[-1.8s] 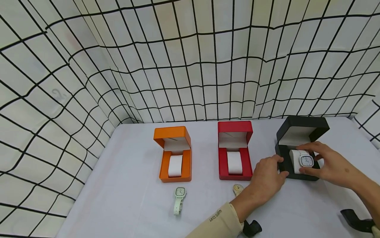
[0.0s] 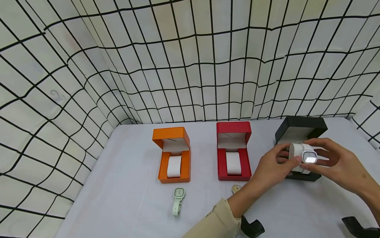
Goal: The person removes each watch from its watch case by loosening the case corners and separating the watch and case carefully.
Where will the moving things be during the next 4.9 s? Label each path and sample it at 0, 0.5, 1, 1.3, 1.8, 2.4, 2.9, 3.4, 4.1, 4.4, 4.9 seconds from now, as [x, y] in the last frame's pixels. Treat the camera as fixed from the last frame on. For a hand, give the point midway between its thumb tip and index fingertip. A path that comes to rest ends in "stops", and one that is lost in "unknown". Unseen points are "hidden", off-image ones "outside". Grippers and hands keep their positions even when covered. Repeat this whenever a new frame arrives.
white square-faced watch: [309, 157] [306, 157] [305, 158] [307, 158] [312, 158] [315, 158] [315, 163] [318, 175] [316, 190] [313, 196] [309, 201]
white watch cushion: [299, 157] [297, 159] [295, 160] [296, 160] [296, 161] [293, 160] stops
right hand: [296, 154] [293, 156] [290, 158] [292, 158] [297, 157] [303, 150] [304, 155] [307, 168] [304, 180] [301, 185] [298, 190]

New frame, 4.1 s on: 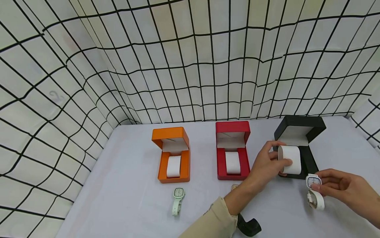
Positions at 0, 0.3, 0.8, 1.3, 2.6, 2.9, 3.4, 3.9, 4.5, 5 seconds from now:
white square-faced watch: [315, 189] [311, 195] [308, 200] stops
white watch cushion: [290, 159] [290, 159] [291, 160] [291, 161] [297, 163] [300, 164] [302, 163] [306, 159] [304, 157] [303, 157]
left hand: [280, 153] [280, 153] [280, 154] [281, 155] [286, 156] [289, 157] [287, 157] [292, 159] [290, 158] [288, 157]
right hand: [303, 179] [300, 184] [297, 189] [295, 190] [304, 165] [300, 166] [300, 165] [304, 162] [302, 158] [301, 158]

